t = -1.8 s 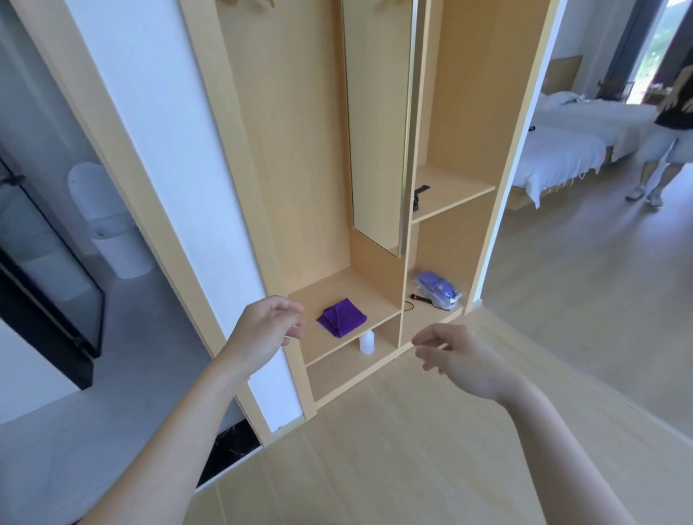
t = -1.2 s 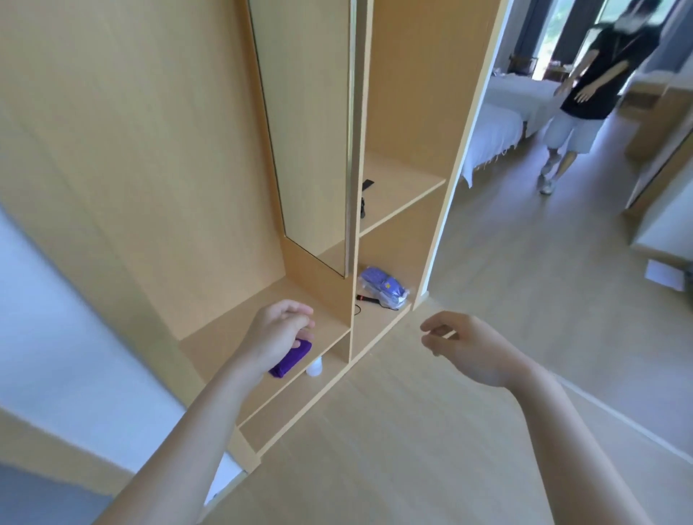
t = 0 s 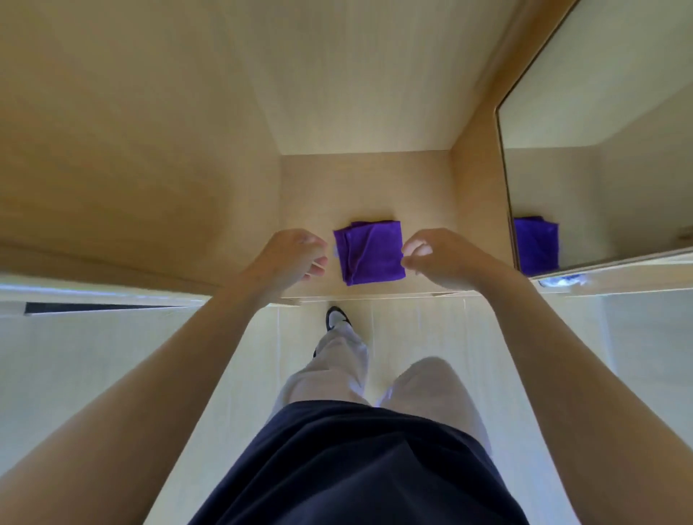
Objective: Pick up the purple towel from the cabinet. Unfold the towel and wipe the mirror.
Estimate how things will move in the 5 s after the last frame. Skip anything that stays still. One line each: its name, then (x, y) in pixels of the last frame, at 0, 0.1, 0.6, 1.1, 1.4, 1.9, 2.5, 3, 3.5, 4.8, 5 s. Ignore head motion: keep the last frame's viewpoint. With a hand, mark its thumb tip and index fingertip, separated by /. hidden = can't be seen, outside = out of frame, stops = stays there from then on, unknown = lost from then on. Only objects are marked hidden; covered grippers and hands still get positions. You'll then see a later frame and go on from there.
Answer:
purple towel: (370, 252) (370, 252) (370, 252) (370, 252) (373, 248) (370, 245) (366, 190) (396, 183) (488, 114) (530, 64) (574, 49)
left hand: (320, 250)/(328, 251) (324, 243)/(329, 244) (326, 283)/(333, 283) (344, 275)/(343, 275) (351, 274)/(351, 275) (350, 261)/(349, 264) (300, 204)/(302, 205) (353, 193)/(346, 172) (464, 116)/(478, 85) outside unknown
right hand: (402, 259)/(402, 255) (411, 246)/(408, 242) (384, 269)/(380, 272) (358, 273)/(363, 269) (358, 274)/(359, 277) (382, 261)/(381, 262) (438, 181)/(436, 177) (428, 129)/(420, 132) outside outside outside

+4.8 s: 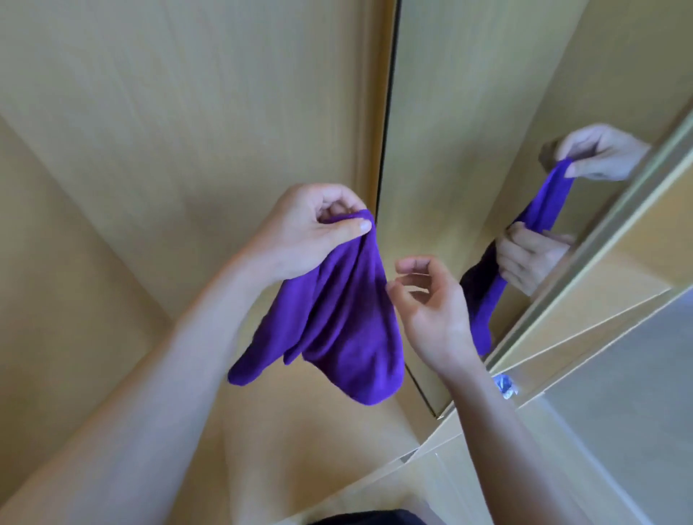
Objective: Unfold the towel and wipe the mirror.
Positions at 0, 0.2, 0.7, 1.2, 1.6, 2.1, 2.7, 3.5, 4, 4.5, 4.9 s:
purple towel: (336, 314) (352, 304) (466, 357) (485, 421) (488, 455) outside outside (658, 447) (639, 406) (633, 442) (575, 458)
tall framed mirror: (498, 162) (498, 162) (498, 162) (503, 111) (524, 106) (638, 146) (691, 111) (553, 119) (476, 157) (487, 121) (487, 121)
left hand: (366, 226)/(368, 224) (396, 220)/(395, 219) (446, 246)/(412, 279) (447, 330)/(440, 381) (483, 391)/(481, 451) (589, 517)/outside outside outside outside (643, 409)/(637, 427) (585, 346)/(575, 367)
right hand: (392, 283)/(398, 269) (381, 274)/(377, 275) (566, 280)/(553, 295) (519, 283)/(530, 304) (539, 305)/(547, 323) (632, 400)/(636, 414) outside (674, 276)/(656, 296) (630, 249)/(618, 261) (689, 305)/(675, 322) (661, 356)/(692, 360)

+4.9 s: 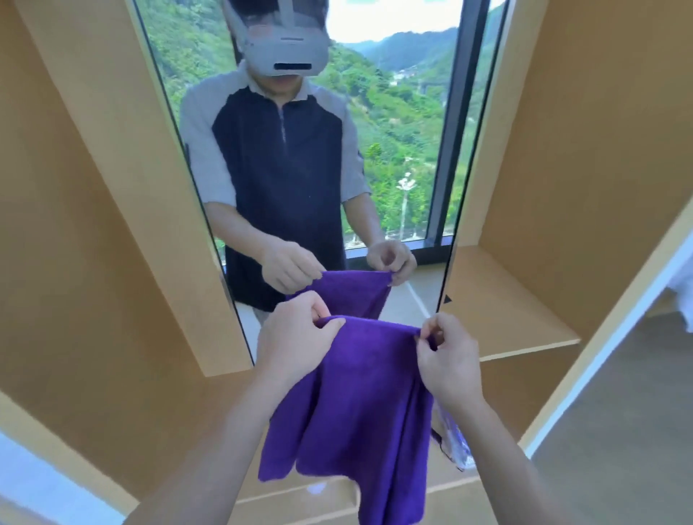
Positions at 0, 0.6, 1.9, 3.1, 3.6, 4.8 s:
purple towel: (357, 411) (383, 336) (443, 194) (518, 31) outside outside
tall framed mirror: (330, 184) (330, 184) (330, 184) (330, 184) (273, 37) (291, 38)
left hand: (340, 315)/(325, 323) (352, 262)/(325, 284) (325, 156)/(324, 128) outside outside outside
right hand: (425, 344)/(425, 340) (432, 270)/(427, 294) (417, 99)/(418, 43) outside outside outside

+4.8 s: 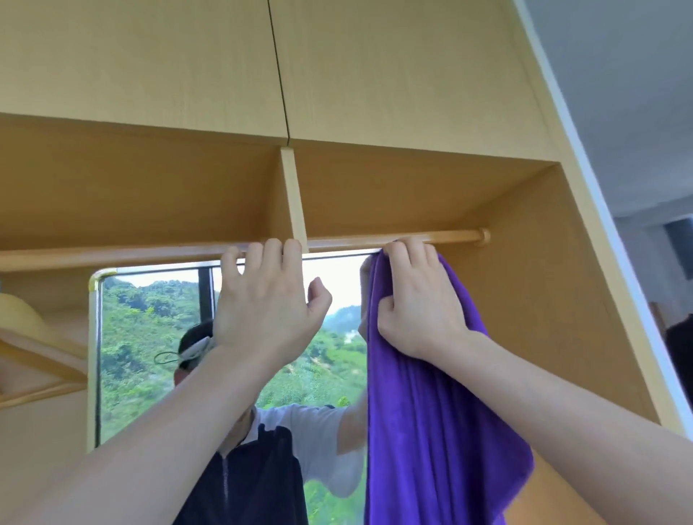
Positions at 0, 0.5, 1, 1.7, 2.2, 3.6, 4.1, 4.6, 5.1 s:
purple towel: (433, 401) (458, 432) (411, 381) (401, 382) (404, 384) (406, 380) (402, 389) (402, 401) (403, 413)
tall framed mirror: (254, 411) (261, 419) (263, 412) (271, 418) (280, 411) (283, 409) (262, 416) (259, 421) (271, 416)
left hand: (310, 278)/(284, 276) (324, 283)/(303, 256) (325, 282)/(300, 258) (304, 279)/(290, 243) (298, 282)/(291, 252) (296, 279)/(291, 254) (302, 281)/(293, 255) (302, 280)/(292, 260) (302, 278)/(287, 257)
right hand: (397, 298)/(389, 269) (415, 347)/(400, 307) (354, 253)/(366, 264) (336, 267)/(334, 259) (329, 281)/(319, 252) (332, 281)/(331, 263) (348, 270)/(351, 257) (374, 289)/(385, 245) (341, 351)/(331, 293)

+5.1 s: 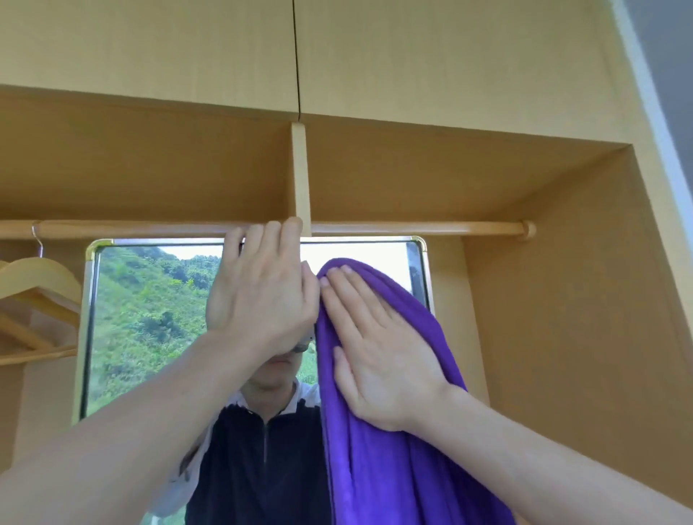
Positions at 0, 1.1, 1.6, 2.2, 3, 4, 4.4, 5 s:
purple towel: (395, 417) (383, 473) (390, 459) (383, 479) (365, 400) (326, 400) (262, 395) (195, 412)
tall framed mirror: (260, 401) (271, 424) (281, 433) (291, 434) (284, 414) (266, 395) (275, 378) (272, 370)
left hand: (299, 263)/(289, 239) (297, 259)/(288, 250) (296, 261)/(291, 249) (250, 253)/(206, 256) (246, 240)/(210, 257) (110, 220)/(141, 248) (84, 245)/(138, 232) (84, 256)/(141, 247)
right hand: (336, 343)/(331, 281) (332, 441)/(300, 374) (333, 384)/(311, 319) (298, 439)/(248, 383) (292, 336)/(256, 267) (280, 332)/(251, 261) (211, 333)/(164, 265) (133, 361)/(119, 294)

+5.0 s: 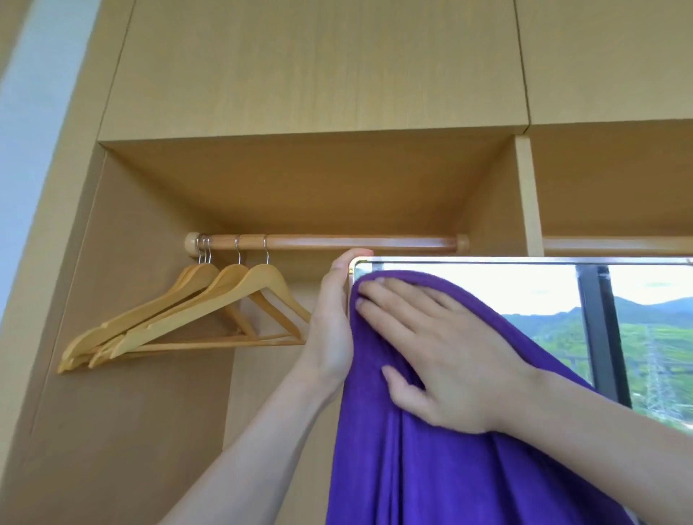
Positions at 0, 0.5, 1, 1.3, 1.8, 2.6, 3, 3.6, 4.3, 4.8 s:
purple towel: (444, 428) (460, 423) (419, 489) (471, 513) outside outside outside outside outside outside
tall framed mirror: (520, 401) (508, 400) (527, 422) (535, 470) (546, 494) (539, 497) (535, 498) outside stops
left hand: (344, 270)/(380, 263) (348, 269)/(380, 259) (348, 268)/(381, 261) (346, 270)/(366, 252) (341, 420)/(380, 425) unknown
right hand: (385, 367)/(365, 304) (423, 339)/(411, 290) (377, 441)/(361, 373) (413, 401)/(396, 337) outside/(366, 523) outside/(430, 433) outside/(362, 464) outside/(441, 460) outside/(609, 428) outside

